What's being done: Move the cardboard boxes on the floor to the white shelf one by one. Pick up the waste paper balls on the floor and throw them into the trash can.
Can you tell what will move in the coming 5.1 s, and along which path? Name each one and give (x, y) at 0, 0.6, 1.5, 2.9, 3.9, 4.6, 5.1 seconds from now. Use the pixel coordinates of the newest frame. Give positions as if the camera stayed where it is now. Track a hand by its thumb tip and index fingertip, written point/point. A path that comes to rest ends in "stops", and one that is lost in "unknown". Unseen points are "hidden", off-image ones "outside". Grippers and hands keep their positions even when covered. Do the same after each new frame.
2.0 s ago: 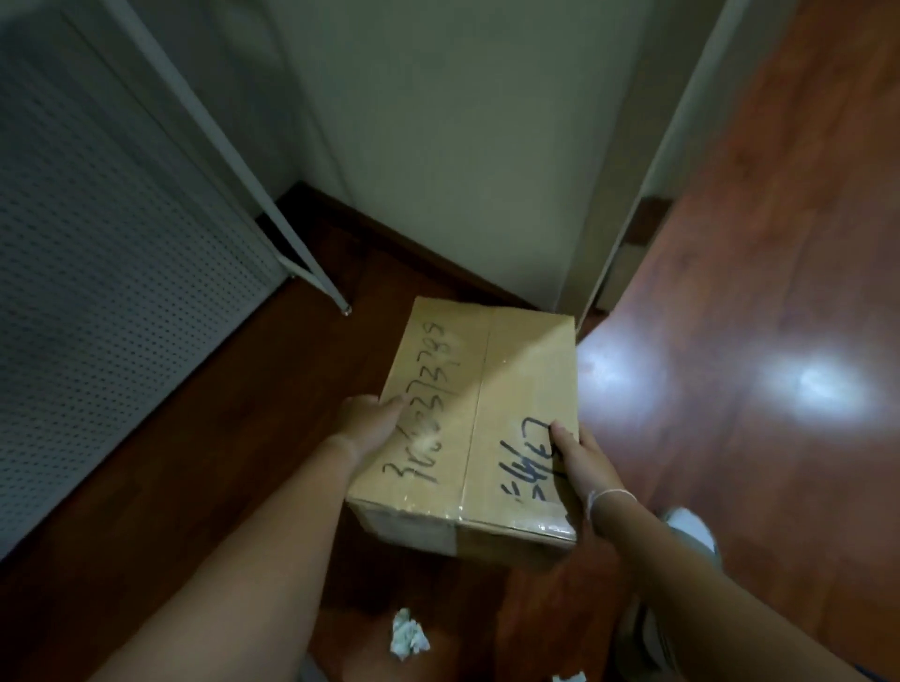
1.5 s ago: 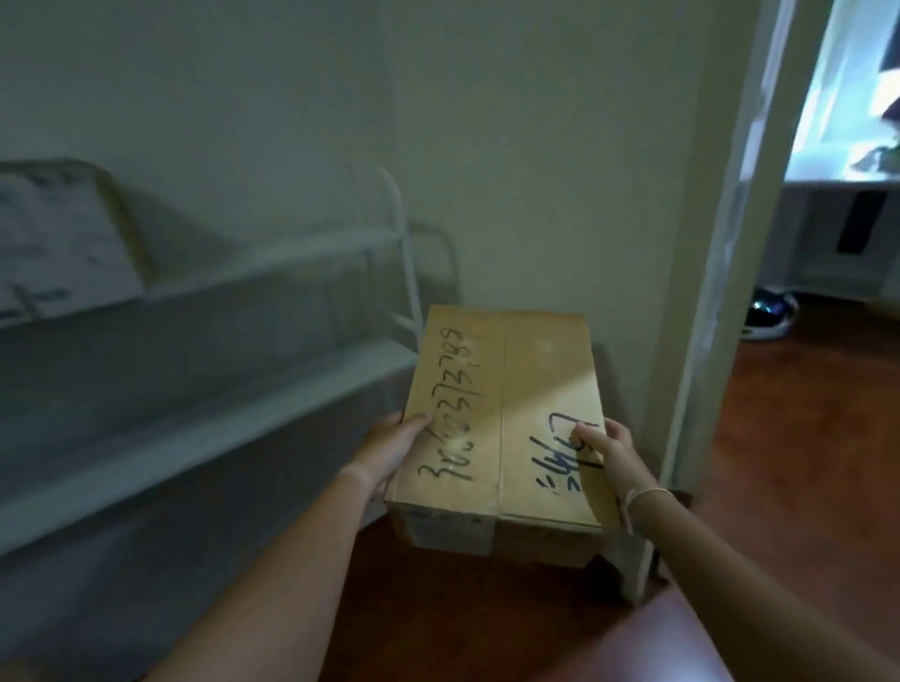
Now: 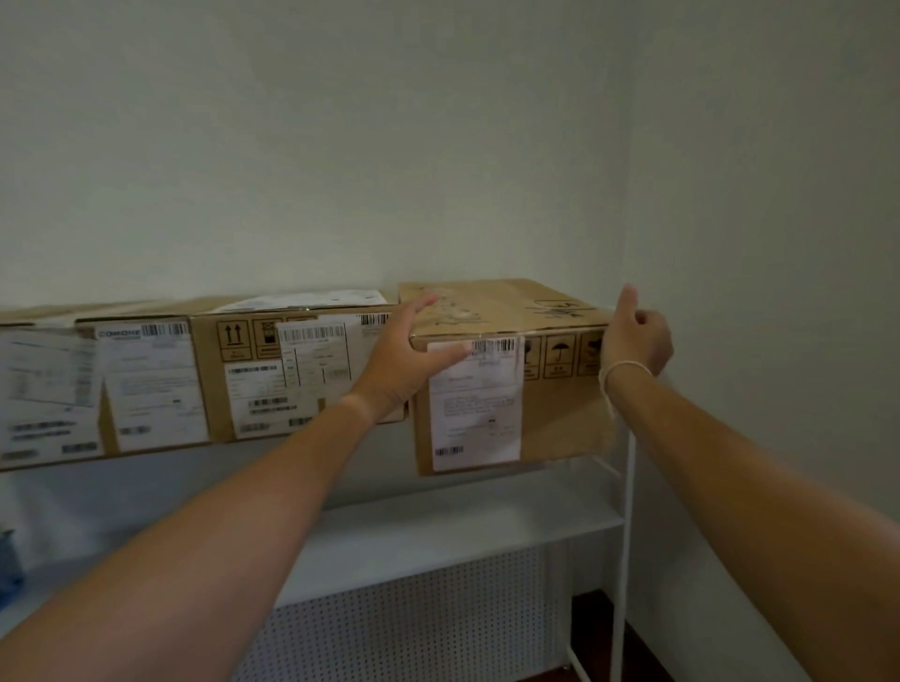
cardboard box with black handwriting: (509, 377) (489, 357) (481, 371) stops
left hand: (470, 343)/(441, 299) (432, 332)/(417, 291) (465, 460)/(465, 404) outside outside outside outside
right hand: (637, 288)/(617, 319) (520, 378)/(522, 353) (539, 494)/(551, 449) unknown

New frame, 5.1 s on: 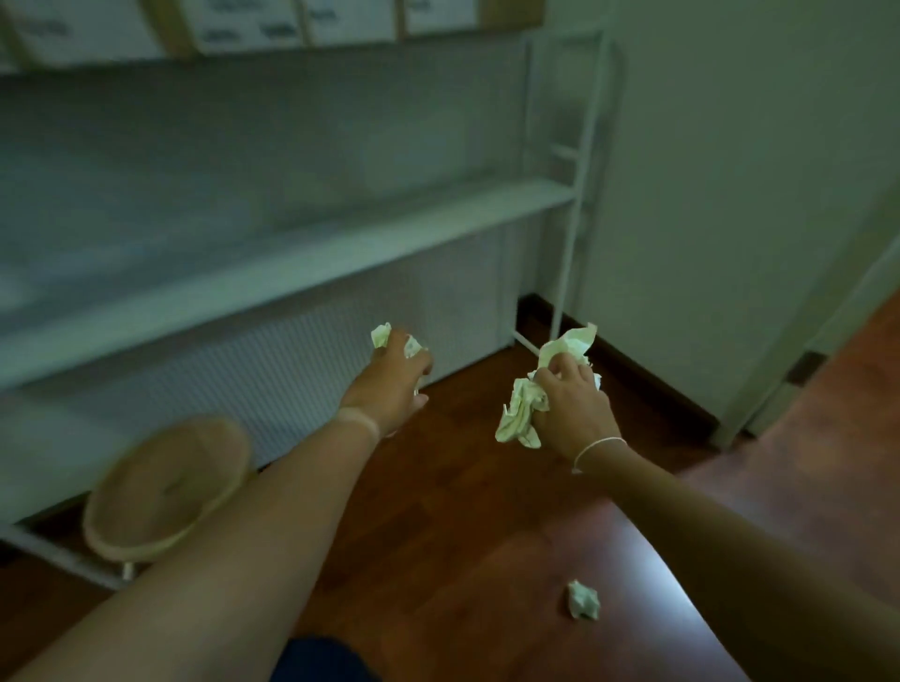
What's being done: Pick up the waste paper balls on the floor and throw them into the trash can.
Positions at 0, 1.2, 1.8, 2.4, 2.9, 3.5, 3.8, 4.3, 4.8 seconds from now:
small crumpled paper ball: (582, 600) (582, 600) (582, 600) (582, 600) (582, 600) (582, 600) (582, 600) (580, 555) (578, 505)
long crumpled paper wad: (395, 342) (76, 439) hidden hidden hidden hidden hidden hidden hidden
bunch of crumpled paper: (546, 387) (185, 434) (162, 483) hidden hidden hidden hidden hidden hidden
left hand: (426, 391)/(427, 369) (138, 472)/(136, 450) (124, 498)/(142, 450) (298, 387)/(310, 347) (550, 448)/(562, 406) (581, 567)/(582, 547) (548, 605)/(546, 604) (543, 599)/(542, 598) (524, 491)/(525, 484)
right hand: (532, 402)/(531, 374) (184, 443)/(196, 424) (174, 471)/(167, 444) (336, 395)/(343, 358) (643, 484)/(648, 447) (628, 625)/(640, 606) (591, 610)/(602, 592) (579, 613)/(574, 599) (578, 497)/(578, 495)

